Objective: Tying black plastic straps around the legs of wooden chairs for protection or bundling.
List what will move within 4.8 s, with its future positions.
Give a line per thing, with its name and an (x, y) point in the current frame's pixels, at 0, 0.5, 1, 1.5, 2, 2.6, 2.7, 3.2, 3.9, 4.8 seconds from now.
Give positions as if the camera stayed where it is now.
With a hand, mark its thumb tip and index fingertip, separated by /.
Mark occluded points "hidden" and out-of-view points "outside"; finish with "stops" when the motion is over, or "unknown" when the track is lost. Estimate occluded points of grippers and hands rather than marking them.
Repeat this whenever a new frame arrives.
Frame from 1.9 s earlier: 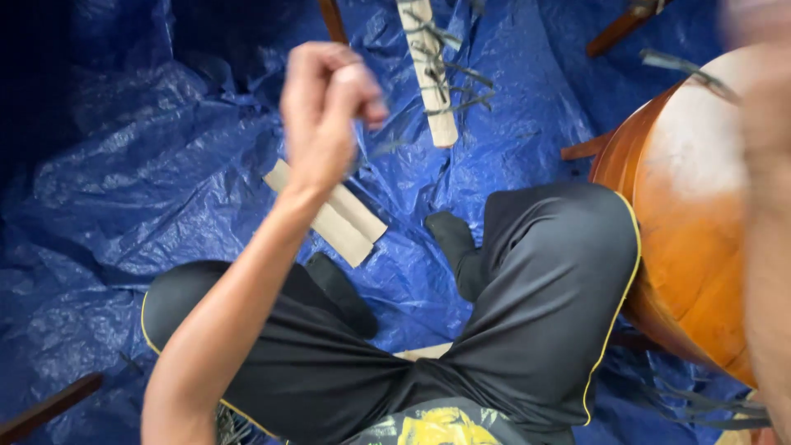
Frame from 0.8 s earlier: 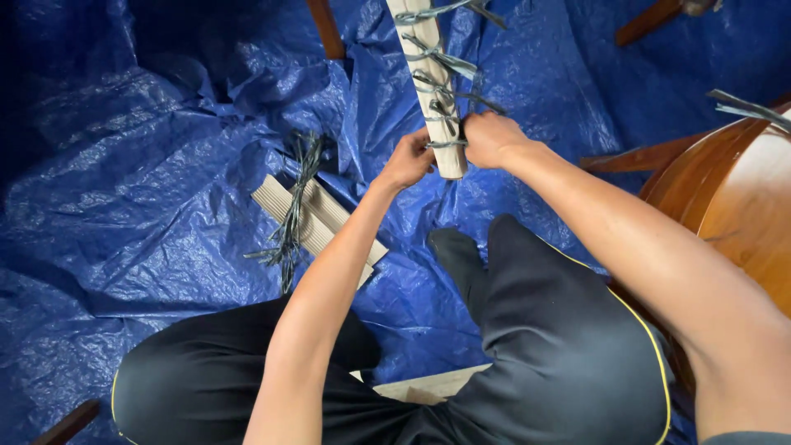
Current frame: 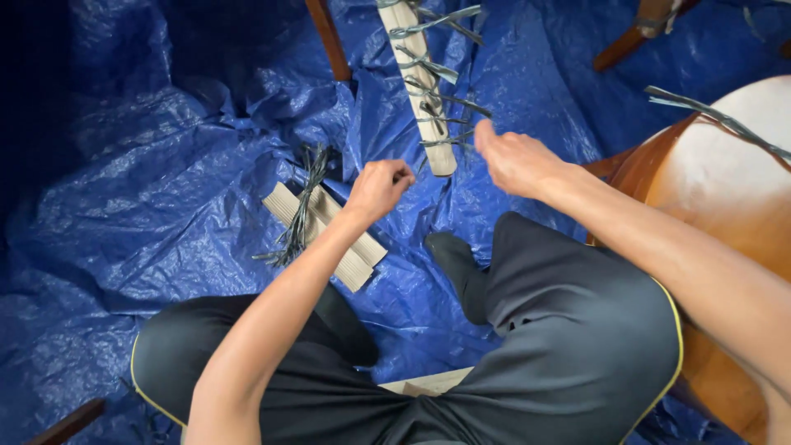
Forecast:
dark plastic strap: (426, 159) (431, 171) (430, 168) (438, 167) (438, 167) (443, 166) (441, 164) (441, 162) (445, 158) (433, 158)
left hand: (409, 180)/(407, 178) (413, 192)/(412, 190) (433, 199)/(426, 196) (432, 156)/(425, 161) (437, 174)/(434, 173) (420, 168)/(430, 171) (409, 166)/(421, 166) (398, 155)/(409, 160) (404, 156)/(416, 160) (441, 159)/(438, 156)
right hand: (492, 162)/(486, 148) (471, 178)/(464, 182) (449, 173)/(446, 169) (441, 177)/(438, 171) (451, 173)/(449, 161) (477, 160)/(484, 158) (487, 161)/(491, 155) (501, 147)/(504, 135) (459, 157)/(457, 160) (442, 163)/(436, 155)

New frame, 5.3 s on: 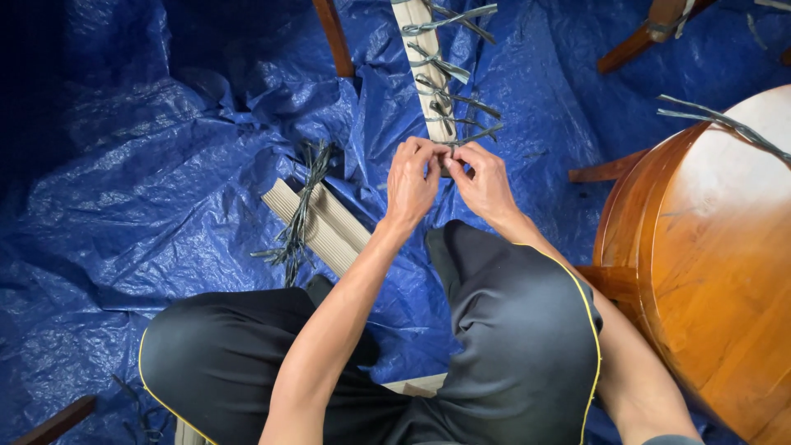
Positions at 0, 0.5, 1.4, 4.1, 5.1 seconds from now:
dark plastic strap: (446, 153) (448, 157) (448, 162) (505, 195) (505, 195)
dark plastic strap: (737, 127) (737, 127) (737, 127) outside hidden
dark plastic strap: (742, 131) (742, 131) (742, 131) outside outside
left hand: (436, 158)/(444, 151) (446, 162)/(441, 158) (442, 153)/(447, 161) outside (441, 213)/(448, 183)
right hand: (448, 158)/(452, 158) (455, 161)/(458, 154) (453, 160)/(458, 154) outside (736, 209)/(727, 194)

